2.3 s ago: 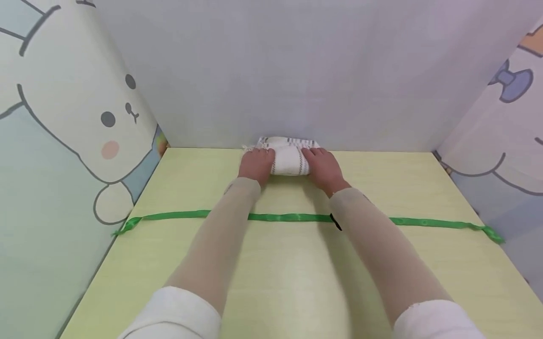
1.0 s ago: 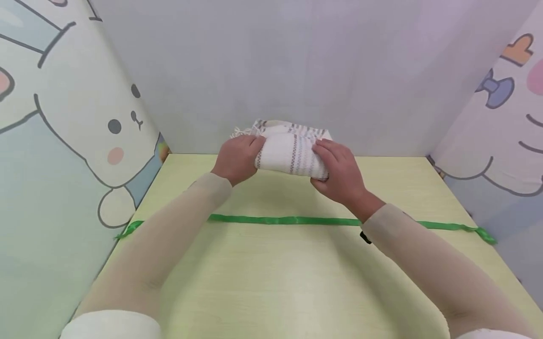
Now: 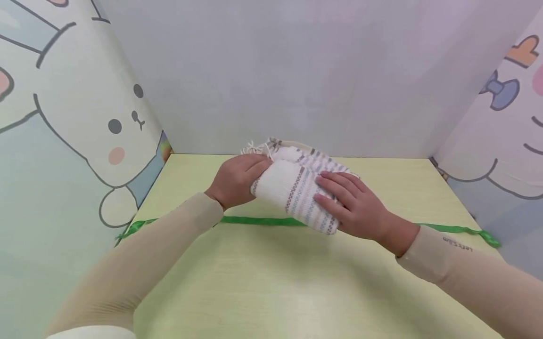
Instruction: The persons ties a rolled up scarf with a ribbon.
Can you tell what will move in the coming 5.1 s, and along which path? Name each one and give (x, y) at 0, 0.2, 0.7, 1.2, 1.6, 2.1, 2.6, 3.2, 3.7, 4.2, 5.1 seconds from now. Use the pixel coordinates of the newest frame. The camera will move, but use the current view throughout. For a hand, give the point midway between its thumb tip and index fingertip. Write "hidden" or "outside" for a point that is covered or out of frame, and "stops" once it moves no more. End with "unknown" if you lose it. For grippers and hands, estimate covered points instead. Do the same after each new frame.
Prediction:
rolled white striped scarf: (299, 185) (299, 184) (297, 180) (302, 179) (302, 183) (302, 193) (299, 205) (294, 204) (294, 211) (293, 213) (300, 217)
left hand: (269, 172) (271, 173) (265, 168) (260, 165) (262, 172) (266, 167) (271, 169) (270, 169) (273, 172) (277, 170) (285, 167)
right hand: (319, 206) (319, 205) (316, 196) (327, 197) (323, 202) (317, 215) (303, 229) (306, 227) (312, 235) (302, 242) (302, 248)

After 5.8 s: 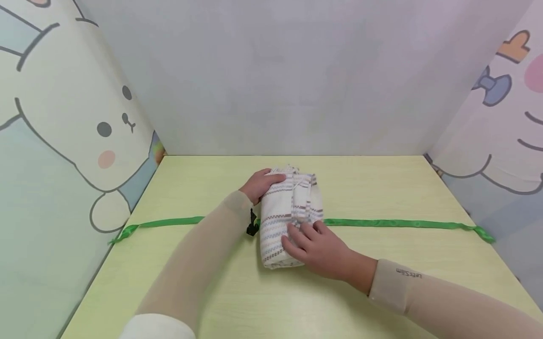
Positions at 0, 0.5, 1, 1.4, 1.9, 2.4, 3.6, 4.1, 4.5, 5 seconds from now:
green satin ribbon: (334, 222) (334, 222) (334, 222) (334, 222) (334, 222) (334, 222) (334, 222) (260, 221) stops
left hand: (280, 172) (283, 174) (287, 176) (286, 176) (275, 172) (267, 180) (259, 217) (258, 221) stops
right hand: (290, 247) (291, 247) (294, 251) (295, 255) (293, 257) (312, 216) (335, 212) (330, 221) stops

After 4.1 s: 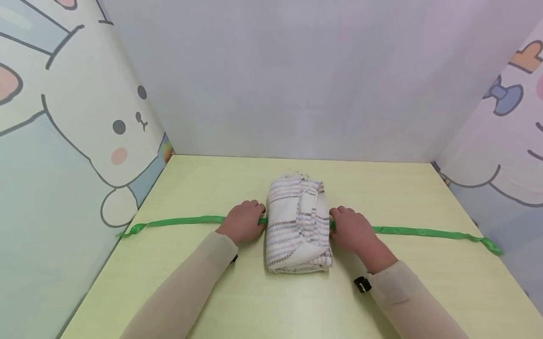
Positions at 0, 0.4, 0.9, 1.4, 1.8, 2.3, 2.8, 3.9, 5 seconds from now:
green satin ribbon: (263, 221) (263, 221) (262, 221) (262, 218) (260, 212) (264, 208) (265, 208) (267, 203) (261, 207)
left hand: (262, 222) (264, 222) (260, 224) (255, 218) (254, 211) (261, 212) (261, 214) (277, 206) (264, 197)
right hand: (334, 225) (333, 226) (332, 228) (340, 223) (341, 218) (334, 211) (339, 218) (322, 209) (333, 199)

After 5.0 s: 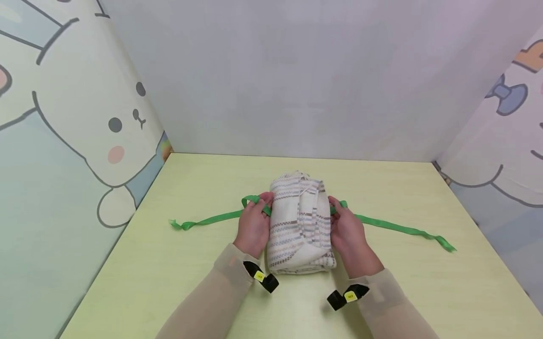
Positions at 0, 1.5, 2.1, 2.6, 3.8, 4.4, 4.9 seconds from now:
green satin ribbon: (264, 207) (276, 194) (278, 196) (278, 190) (301, 197) stops
left hand: (266, 197) (269, 182) (276, 184) (286, 186) (299, 190) (301, 189) (308, 199)
right hand: (336, 199) (325, 185) (313, 183) (303, 186) (291, 201) (297, 202) (303, 203)

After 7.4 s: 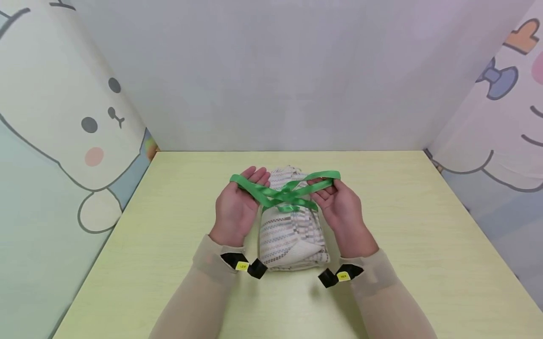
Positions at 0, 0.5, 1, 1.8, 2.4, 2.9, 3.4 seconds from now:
left hand: (246, 172) (227, 168) (209, 169) (196, 178) (190, 187) (184, 188) (166, 191)
right hand: (331, 177) (343, 173) (371, 174) (368, 178) (366, 186) (364, 190) (364, 201)

